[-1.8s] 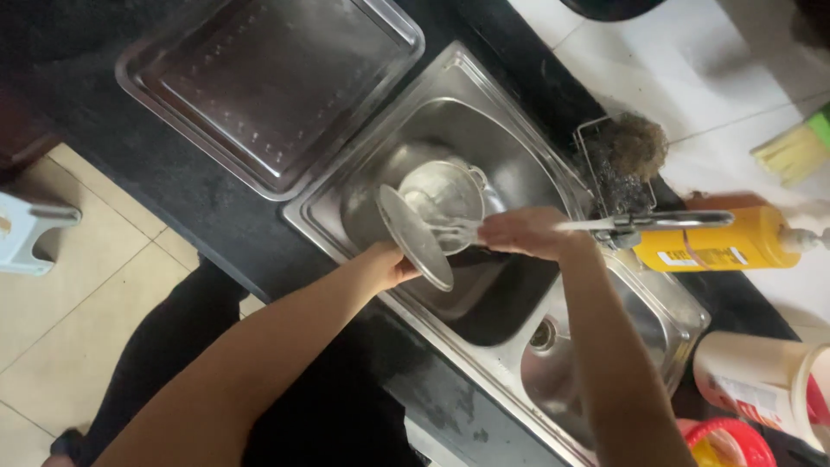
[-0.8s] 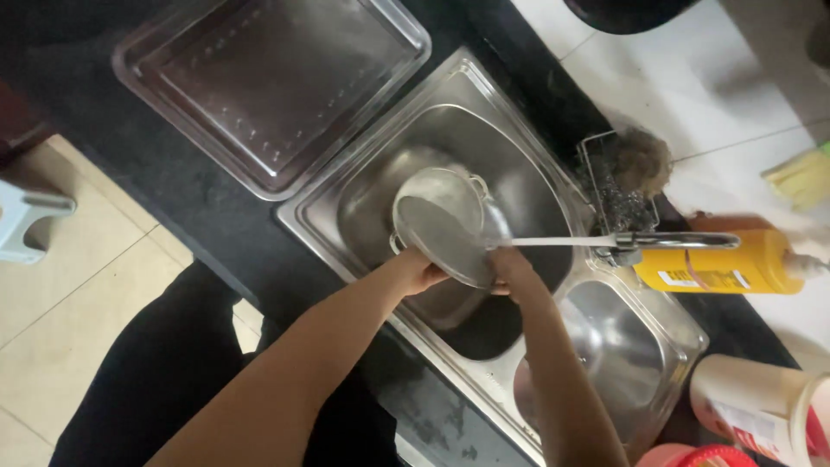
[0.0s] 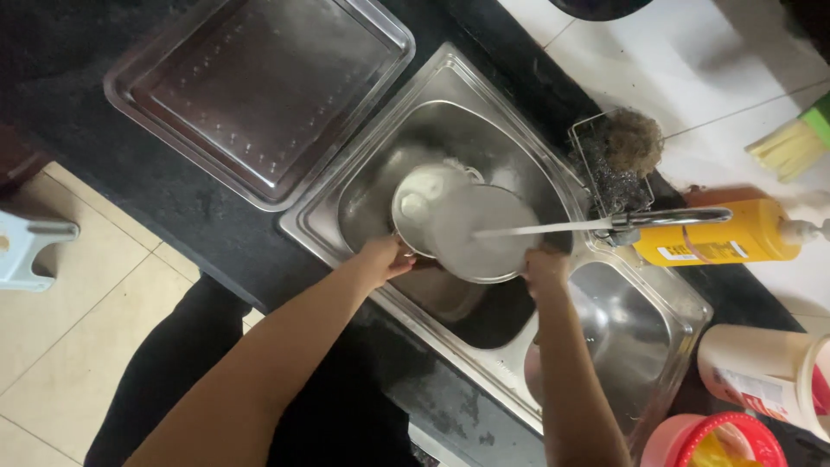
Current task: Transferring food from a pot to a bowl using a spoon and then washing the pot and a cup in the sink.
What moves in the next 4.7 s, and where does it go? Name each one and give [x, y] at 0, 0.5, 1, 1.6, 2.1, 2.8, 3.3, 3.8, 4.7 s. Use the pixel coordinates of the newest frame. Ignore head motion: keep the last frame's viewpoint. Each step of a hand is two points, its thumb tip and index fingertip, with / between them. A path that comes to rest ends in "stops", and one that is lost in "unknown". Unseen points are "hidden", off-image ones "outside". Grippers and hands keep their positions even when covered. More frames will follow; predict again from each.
round metal pot lid: [482, 233] [449, 243] [448, 221] [433, 217] [444, 200] stops
gray faucet handle: [624, 236] [624, 236] [624, 236] [624, 236] [624, 236] [616, 205] [636, 200] stops
left hand: [404, 238]/[411, 242] [406, 237]/[412, 243] [432, 227]/[434, 230] [449, 214]/[448, 213] [526, 208]/[531, 210] [503, 197]/[512, 204] [447, 229]/[452, 225] [481, 278]/[483, 277] [467, 276]/[473, 258]
right hand: [525, 254]/[525, 250] [493, 265]/[486, 263] [471, 268]/[458, 267] [531, 224]/[519, 205] [541, 215]/[541, 213] [612, 213]/[615, 203] [597, 227]/[591, 227] outside [632, 322]/[618, 304]

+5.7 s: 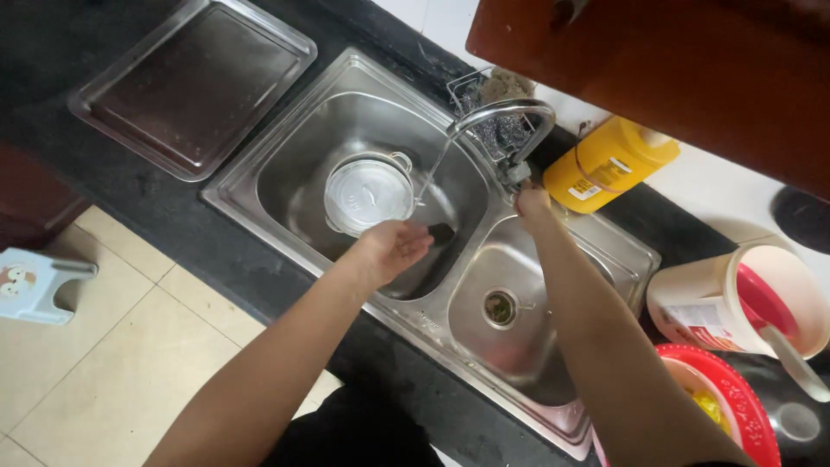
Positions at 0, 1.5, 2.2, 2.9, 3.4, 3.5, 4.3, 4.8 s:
red plastic scoop cup with white handle: [765, 302] [779, 263] [748, 229] [374, 167] [373, 172] [376, 169] [375, 165] [342, 157]
gray faucet handle: [517, 174] [516, 147] [516, 147] [516, 147] [509, 181] [506, 175] [438, 141] [438, 141]
left hand: [407, 230]/[416, 224] [469, 253]/[479, 250] [518, 276]/[532, 281] [363, 212]/[380, 230] [356, 211]/[376, 232] [361, 211]/[378, 231] [373, 218]/[376, 213] [331, 194]/[343, 202]
right hand: [524, 176]/[516, 185] [774, 287]/[790, 322] [669, 330]/[681, 327] [512, 196]/[511, 195] [508, 196]/[508, 189] [512, 189]/[509, 181] [406, 141]/[397, 142] [393, 171]/[393, 163]

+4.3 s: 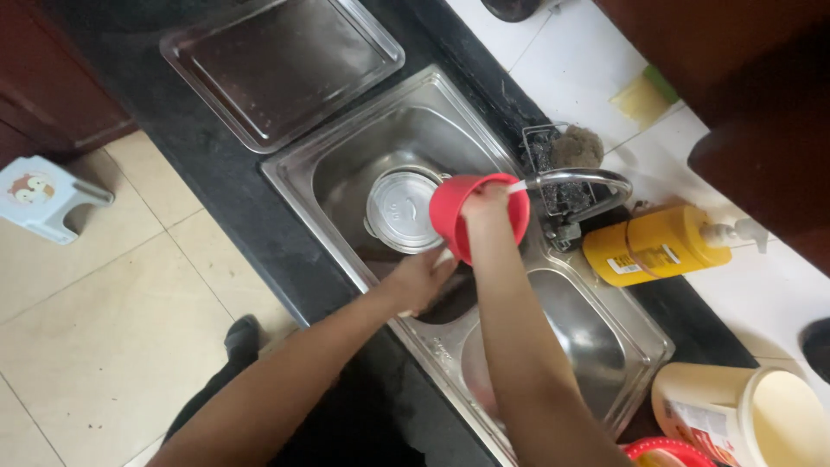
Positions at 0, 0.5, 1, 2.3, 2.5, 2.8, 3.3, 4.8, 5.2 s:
red plastic scoop cup with white handle: [477, 215] [450, 198] [460, 181] [441, 191] [420, 199] [446, 208] [442, 188] [445, 201] [425, 187]
gray faucet handle: [568, 232] [568, 232] [568, 232] [568, 232] [568, 232] [568, 232] [568, 232] [542, 235] [544, 234]
left hand: [453, 260]/[450, 252] [423, 224]/[423, 231] [429, 222]/[429, 234] [411, 226]/[411, 227] [404, 220]/[405, 240] [392, 222]/[408, 236] [403, 208]/[416, 225] [451, 230]/[453, 229] [369, 240]/[388, 212]
right hand: [479, 186]/[469, 182] [457, 208]/[458, 200] [448, 179]/[443, 170] [444, 205]/[443, 199] [452, 194]/[451, 184] [483, 171]/[477, 185] [480, 182]/[447, 174] [544, 248]/[542, 247] [449, 272]/[442, 271]

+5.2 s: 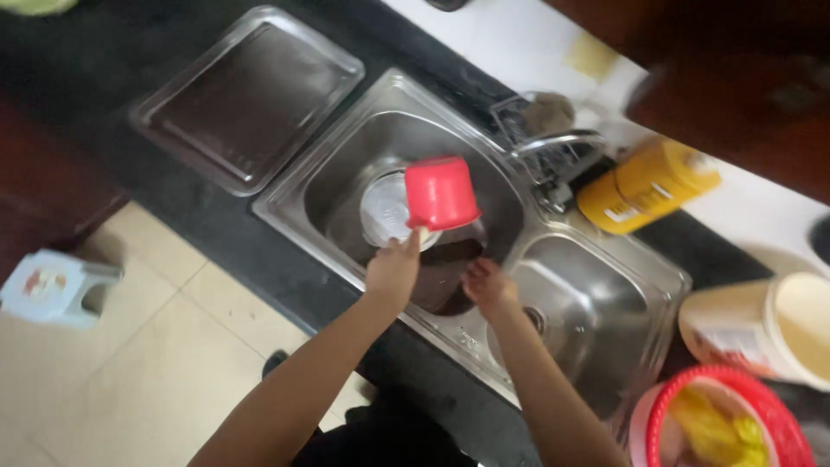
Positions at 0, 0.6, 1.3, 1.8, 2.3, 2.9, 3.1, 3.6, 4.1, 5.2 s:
red plastic scoop cup with white handle: [441, 193] [512, 237] [614, 334] [607, 359] [633, 363] [610, 355] [612, 352] [605, 348] [588, 353] [607, 372]
left hand: [406, 263]/[414, 229] [409, 290]/[445, 261] [473, 348]/[484, 328] [624, 405]/[624, 392] [641, 392]/[617, 381] [599, 328]/[583, 338] [588, 327]/[588, 334] [573, 300]/[611, 339] [526, 285]/[526, 289] [453, 288]/[456, 283]
right hand: [488, 259]/[480, 260] [461, 294]/[448, 288] [548, 385]/[533, 384] [566, 414]/[554, 416] [591, 430]/[599, 432] [572, 426]/[586, 429] [572, 423]/[583, 428] [565, 418]/[582, 424] [559, 440]/[600, 433] [519, 395]/[554, 396]

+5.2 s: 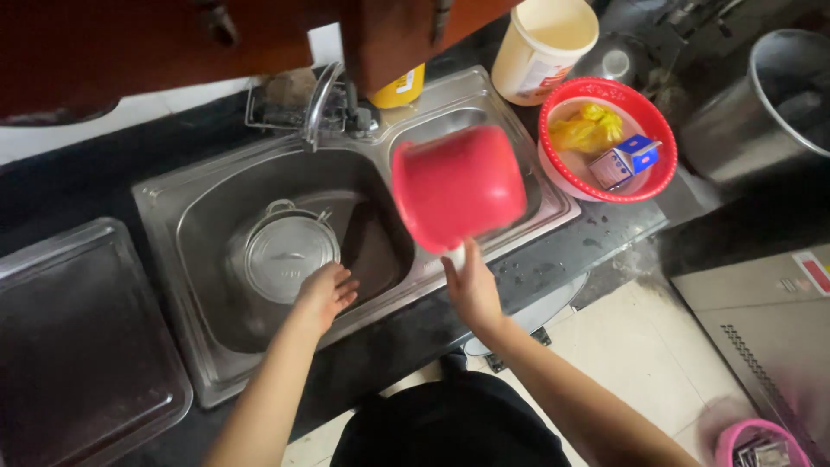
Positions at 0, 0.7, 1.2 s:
red plastic scoop cup with white handle: [458, 188] [408, 227] [262, 255]
left hand: [340, 265]/[340, 259] [293, 307]/[299, 304] [216, 393]/[226, 383]
right hand: [443, 263]/[456, 237] [396, 287]/[405, 278] [344, 313]/[344, 297]

